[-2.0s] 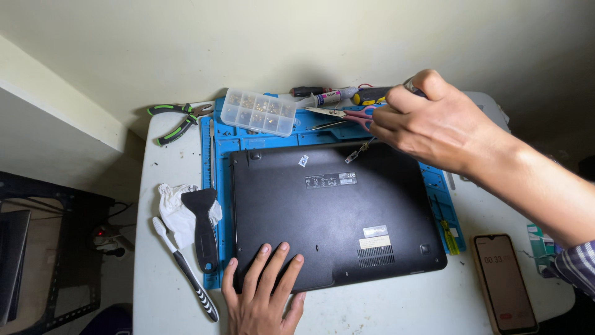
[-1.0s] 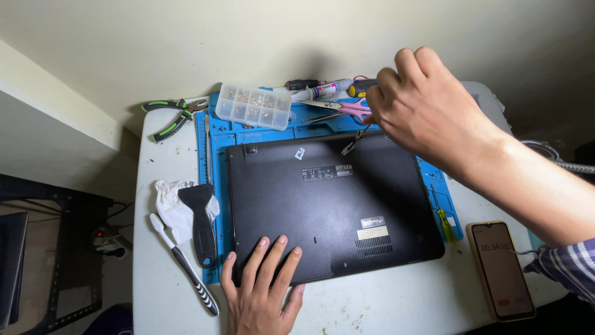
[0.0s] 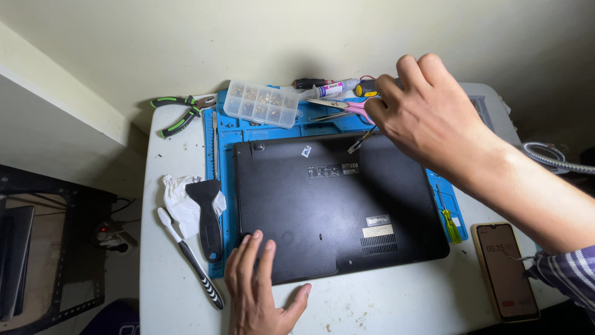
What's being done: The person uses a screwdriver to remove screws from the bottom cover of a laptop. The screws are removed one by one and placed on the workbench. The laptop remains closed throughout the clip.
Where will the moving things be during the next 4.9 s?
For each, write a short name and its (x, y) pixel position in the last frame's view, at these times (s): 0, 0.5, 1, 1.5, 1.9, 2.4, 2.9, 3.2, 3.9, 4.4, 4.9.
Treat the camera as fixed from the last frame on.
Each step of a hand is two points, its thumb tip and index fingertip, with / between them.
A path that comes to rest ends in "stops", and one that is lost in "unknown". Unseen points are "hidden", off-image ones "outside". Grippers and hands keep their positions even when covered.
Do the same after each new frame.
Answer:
left hand: (308, 280)/(271, 244) (302, 276)/(257, 240) (302, 276)/(262, 241) (302, 276)/(267, 241) (335, 259)/(315, 213) (357, 181)/(350, 145) stops
right hand: (399, 99)/(398, 111) (380, 125)/(401, 101) (403, 100)/(401, 114) (405, 102)/(393, 113) (380, 131)/(410, 107) (397, 98)/(402, 115) (410, 95)/(398, 104) (398, 102)/(384, 116) (401, 105)/(386, 118) (410, 107)/(396, 118) (416, 100)/(404, 107)

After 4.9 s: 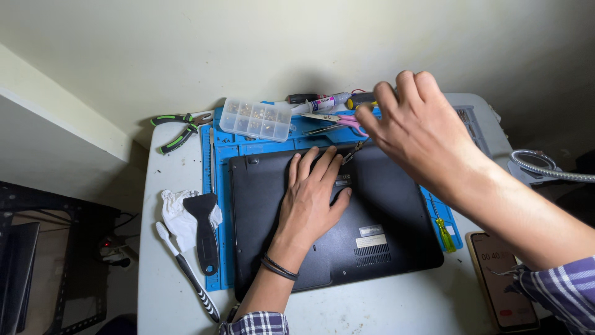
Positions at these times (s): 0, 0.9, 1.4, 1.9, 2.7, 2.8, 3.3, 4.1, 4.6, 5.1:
precision screwdriver with thin metal shaft: (366, 141) (364, 143) (364, 143) (385, 140) (376, 175) (370, 176) (351, 160) (309, 154) (312, 145) (305, 152)
left hand: (347, 189)/(341, 157) (347, 189)/(340, 158) (345, 175)/(347, 157) (347, 158)/(344, 156) (351, 181)/(351, 186) (344, 182)/(344, 187) (298, 201)/(290, 177) (270, 185)/(250, 156) stops
right hand: (398, 114)/(387, 121) (386, 116)/(382, 127) (387, 117)/(390, 132) (424, 124)/(415, 137) (382, 162)/(400, 169) (378, 160)/(390, 168) (360, 149)/(374, 154) (323, 127)/(332, 139) (314, 111)/(332, 127) (306, 124)/(317, 131)

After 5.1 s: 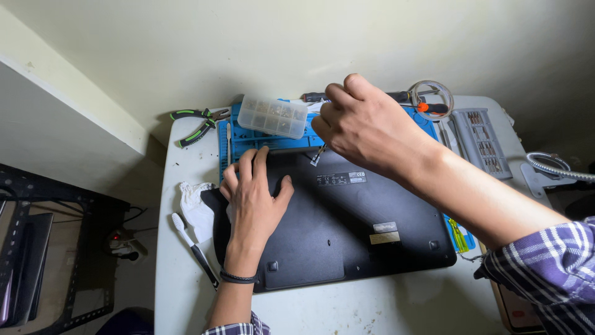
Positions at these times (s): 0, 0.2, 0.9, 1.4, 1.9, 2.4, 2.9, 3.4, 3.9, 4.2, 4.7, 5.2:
left hand: (286, 181)/(266, 151) (287, 180)/(263, 153) (286, 181)/(265, 147) (286, 180)/(272, 155) (286, 180)/(270, 155) (287, 180)/(268, 149) (288, 179)/(269, 153) (286, 181)/(269, 154) (286, 180)/(269, 154) (286, 180)/(269, 154) (287, 180)/(269, 153) (302, 181)/(297, 158)
right hand: (327, 120)/(337, 127) (319, 131)/(320, 133) (332, 123)/(332, 135) (321, 149)/(342, 123) (338, 121)/(345, 141) (337, 128)/(333, 131) (344, 125)/(352, 140) (354, 119)/(349, 127) (357, 121)/(357, 132) (357, 120)/(356, 134) (347, 123)/(347, 135) (337, 132)/(335, 133)

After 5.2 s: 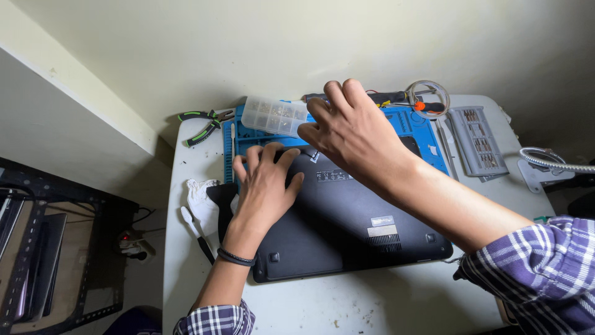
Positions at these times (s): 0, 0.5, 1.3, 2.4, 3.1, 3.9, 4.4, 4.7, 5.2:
precision screwdriver with thin metal shaft: (317, 150) (324, 142) (377, 151) (364, 157) (364, 163) (362, 157) (352, 149) (321, 150) (318, 150)
left hand: (301, 177)/(297, 156) (308, 165)/(311, 154) (310, 149)/(310, 152) (308, 162)/(312, 158) (306, 164)/(310, 162) (310, 163)/(312, 153) (307, 161)/(308, 148) stops
right hand: (332, 129)/(330, 130) (340, 123)/(345, 126) (390, 148)/(395, 138) (374, 157)/(379, 156) (374, 163)/(378, 166) (370, 152)/(377, 154) (363, 142)/(370, 147) (327, 131)/(336, 134) (304, 133)/(323, 124)

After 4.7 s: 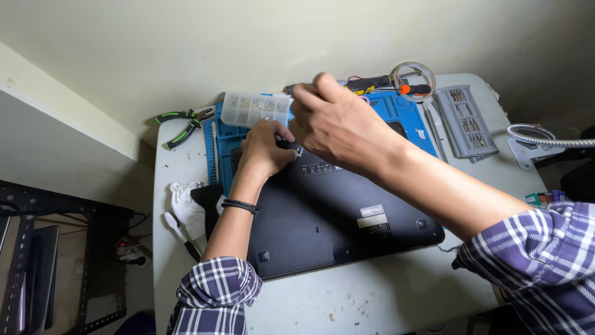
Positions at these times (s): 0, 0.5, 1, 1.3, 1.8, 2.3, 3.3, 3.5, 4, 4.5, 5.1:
right hand: (304, 123)/(314, 125) (281, 127)/(300, 115) (302, 112)/(305, 123) (308, 111)/(311, 128) (313, 110)/(312, 126) (302, 110)/(318, 126) (312, 103)/(327, 124) (315, 104)/(315, 107) (298, 113)/(305, 119) (309, 120)/(317, 118) (314, 111)/(315, 117)

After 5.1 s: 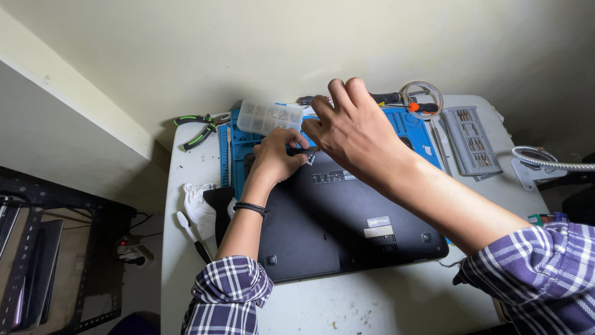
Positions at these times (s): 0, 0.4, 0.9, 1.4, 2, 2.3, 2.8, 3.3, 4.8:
precision screwdriver with thin metal shaft: (318, 149) (321, 143) (326, 153) (285, 151) (250, 154) (240, 156) (242, 150) stops
left hand: (302, 159)/(307, 148) (308, 163)/(311, 155) (305, 165)/(313, 155) (257, 206)/(246, 177) (257, 205)/(248, 181) (255, 205)/(244, 182) (257, 206)/(246, 182) stops
right hand: (332, 123)/(332, 129) (342, 121)/(337, 123) (332, 149)/(340, 139) (304, 139)/(302, 139) (267, 140)/(276, 146) (249, 122)/(256, 134) (244, 130)/(248, 130) (245, 111)/(259, 126) (255, 120)/(257, 126)

